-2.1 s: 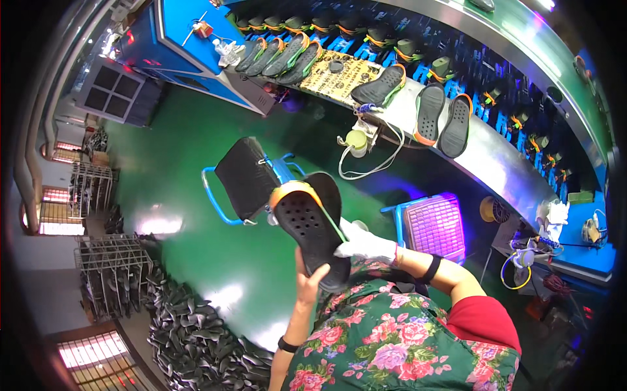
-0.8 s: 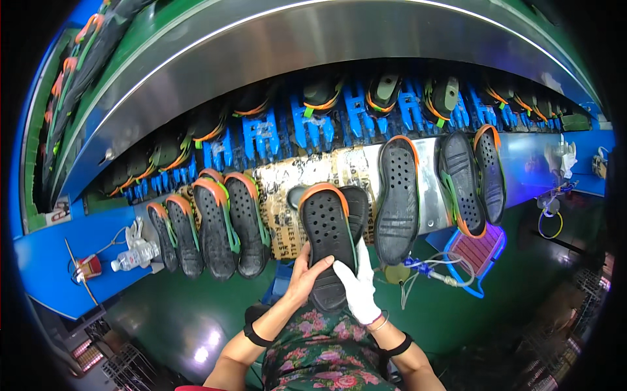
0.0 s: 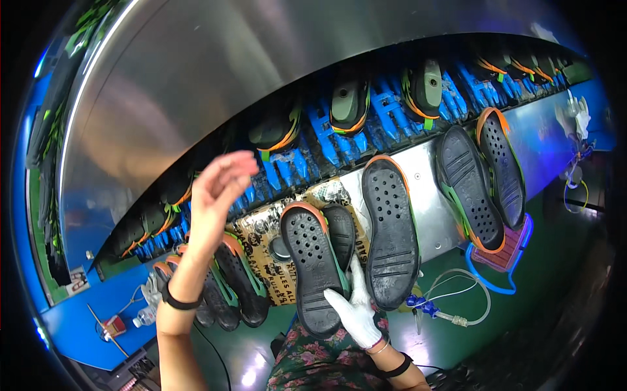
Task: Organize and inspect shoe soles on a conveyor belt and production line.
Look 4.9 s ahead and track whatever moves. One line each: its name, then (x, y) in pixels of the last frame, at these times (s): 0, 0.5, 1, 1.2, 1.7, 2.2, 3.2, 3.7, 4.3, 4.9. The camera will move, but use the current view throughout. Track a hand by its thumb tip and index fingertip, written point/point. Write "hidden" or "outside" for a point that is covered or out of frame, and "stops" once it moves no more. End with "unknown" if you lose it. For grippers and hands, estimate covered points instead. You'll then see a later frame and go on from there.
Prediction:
stacked pair of black soles with orange and green trim: (315, 266) (309, 266) (309, 268) (314, 267) (319, 266) (329, 265) (359, 265) (359, 262) (368, 254) (371, 246)
left hand: (249, 180)/(249, 156) (263, 89)/(268, 77) (283, 68)/(278, 80) (298, 67)/(288, 82) (281, 53)/(283, 70) (172, 103)/(180, 107) (201, 127)/(208, 110) (163, 167)/(163, 154) (173, 153)/(173, 142) (141, 195)/(139, 182)
right hand: (327, 293)/(355, 258) (325, 292)/(354, 260) (327, 291)/(352, 258) (329, 291)/(356, 258) (335, 291)/(357, 256) (340, 287)/(361, 254) (365, 286)/(377, 261) (367, 282)/(373, 261) (377, 279)/(385, 259) (383, 271)/(385, 257)

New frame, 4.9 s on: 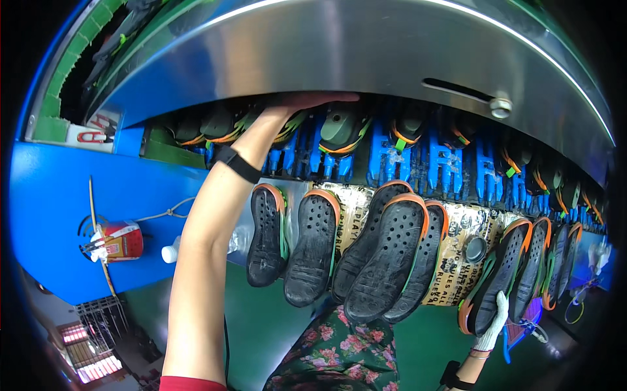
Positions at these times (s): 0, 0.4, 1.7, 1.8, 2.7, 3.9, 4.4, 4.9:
stacked pair of black soles with orange and green trim: (498, 277) (500, 279) (507, 275) (510, 275) (510, 281) (499, 270) stops
black sole with orange and green trim: (312, 247) (312, 247) (312, 247) (312, 247) (312, 247) (312, 247) (312, 246) (297, 249)
left hand: (355, 92)/(355, 76) (371, 89)/(371, 76) (297, 85)/(289, 69) (298, 89)/(295, 73) (320, 77)/(325, 78) (279, 233)/(263, 213) (314, 283)/(284, 266) (291, 284)/(276, 268)

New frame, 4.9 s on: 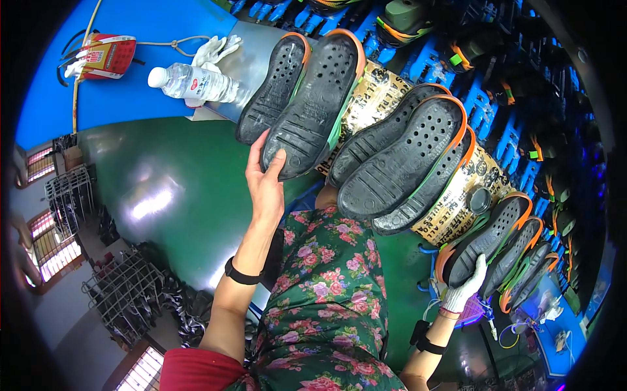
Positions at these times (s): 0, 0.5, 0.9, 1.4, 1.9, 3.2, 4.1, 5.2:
black sole with orange and green trim: (274, 88) (274, 88) (274, 88) (274, 89) (251, 79) (302, 102) (305, 107) (337, 95)
black sole with orange and green trim: (313, 106) (312, 91) (309, 103) (321, 106) (321, 106) (321, 106) (310, 116) (362, 117)
left hand: (284, 152)/(272, 130) (271, 146)/(251, 121) (287, 152)/(273, 127) (244, 137)/(247, 139) (241, 136)/(242, 123) (278, 148)/(267, 128) (275, 158)/(256, 132) (282, 163)/(253, 122)

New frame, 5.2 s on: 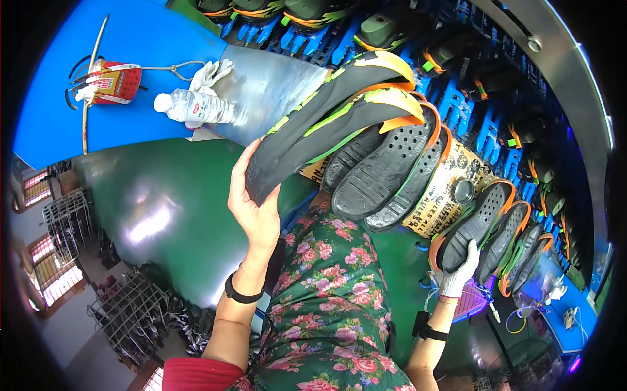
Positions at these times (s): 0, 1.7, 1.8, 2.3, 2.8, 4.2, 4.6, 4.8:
black sole with orange and green trim: (323, 112) (250, 115) (250, 118) (252, 118) (256, 121) (262, 123) stops
black sole with orange and green trim: (343, 132) (268, 121) (268, 124) (269, 122) (272, 124) (278, 126) stops
black sole with orange and green trim: (387, 166) (387, 166) (387, 166) (387, 166) (387, 166) (393, 180) (399, 183) (392, 169)
left hand: (280, 175)/(253, 141) (238, 150)/(245, 151) (240, 150)/(247, 152) (243, 153)/(254, 155) (245, 156)/(258, 157) (333, 219)/(339, 201) (338, 220)/(346, 205) (332, 202)/(338, 194)
right hand: (472, 244)/(470, 233) (448, 258)/(467, 254) (447, 261)/(466, 256) (451, 271)/(447, 256) (400, 257)/(406, 244) (394, 211)/(407, 192) (403, 212)/(419, 189) (386, 202)/(404, 185)

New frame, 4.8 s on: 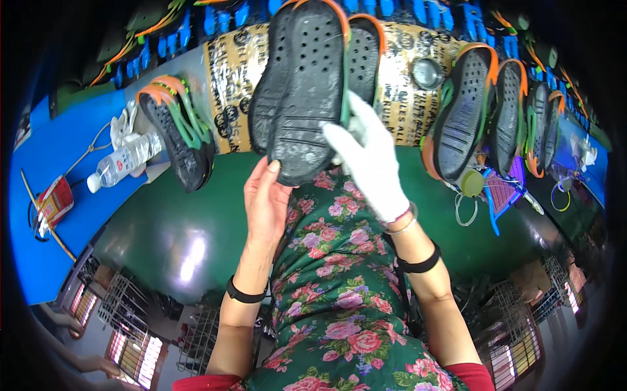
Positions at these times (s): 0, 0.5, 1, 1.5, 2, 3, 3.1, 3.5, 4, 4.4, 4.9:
black sole with orange and green trim: (310, 93) (303, 85) (279, 82) (283, 71) (280, 71) (606, 178) hidden hidden hidden hidden hidden
black sole with orange and green trim: (268, 86) (268, 86) (277, 87) (274, 76) (293, 96) (606, 214) hidden hidden hidden hidden hidden
black sole with orange and green trim: (363, 61) (363, 61) (368, 94) (355, 89) (369, 98) (586, 252) (590, 252) hidden hidden hidden hidden
left hand: (274, 164)/(278, 151) (254, 162)/(256, 151) (257, 126)/(248, 105) (265, 116)/(265, 102) (260, 117)/(258, 107) (575, 212)/(575, 205) (583, 190)/(579, 185) unknown
right hand: (327, 133)/(347, 101) (325, 157)/(348, 116) (328, 161)/(363, 133) (320, 147)/(362, 120) (345, 150)/(371, 113) (554, 263)/(564, 242) (561, 262)/(570, 243) unknown

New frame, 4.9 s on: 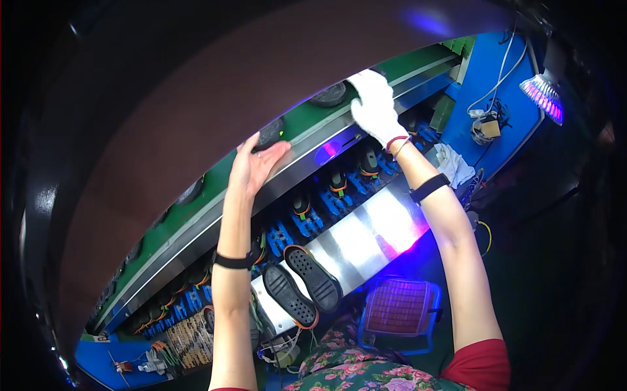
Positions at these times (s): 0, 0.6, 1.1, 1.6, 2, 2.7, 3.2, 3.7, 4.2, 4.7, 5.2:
black sole with orange and green trim: (165, 358) (165, 358) (165, 358) (165, 358) (165, 358) (165, 358) (165, 358) (165, 358) (172, 358) (173, 367) outside
black sole with orange and green trim: (170, 355) (170, 355) (170, 355) (170, 355) (170, 355) (170, 355) (170, 355) (170, 355) (179, 354) (178, 359) outside
black sole with orange and green trim: (328, 95) (331, 94) (323, 97) (319, 88) (305, 90) (305, 90) hidden hidden hidden hidden hidden
black sole with orange and green trim: (375, 74) (363, 77) (366, 72) (357, 64) (349, 68) (349, 68) hidden hidden hidden hidden hidden
left hand: (257, 130)/(265, 133) (338, 106)/(329, 93) (325, 107)/(324, 95) (324, 106)/(325, 90) (276, 147)/(268, 130) (280, 155)/(249, 133) (228, 353)/(225, 348) (217, 378)/(222, 377) (181, 367)/(191, 368) (194, 378)/(195, 371) outside/(368, 386)
right hand: (359, 98)/(348, 72) (358, 81)/(362, 75) (358, 74)/(357, 70) (366, 71)/(368, 48) (327, 104)/(330, 80) (340, 160)/(344, 135) (395, 355)/(393, 351) (373, 366)/(371, 361) (331, 387)/(332, 383) outside outside

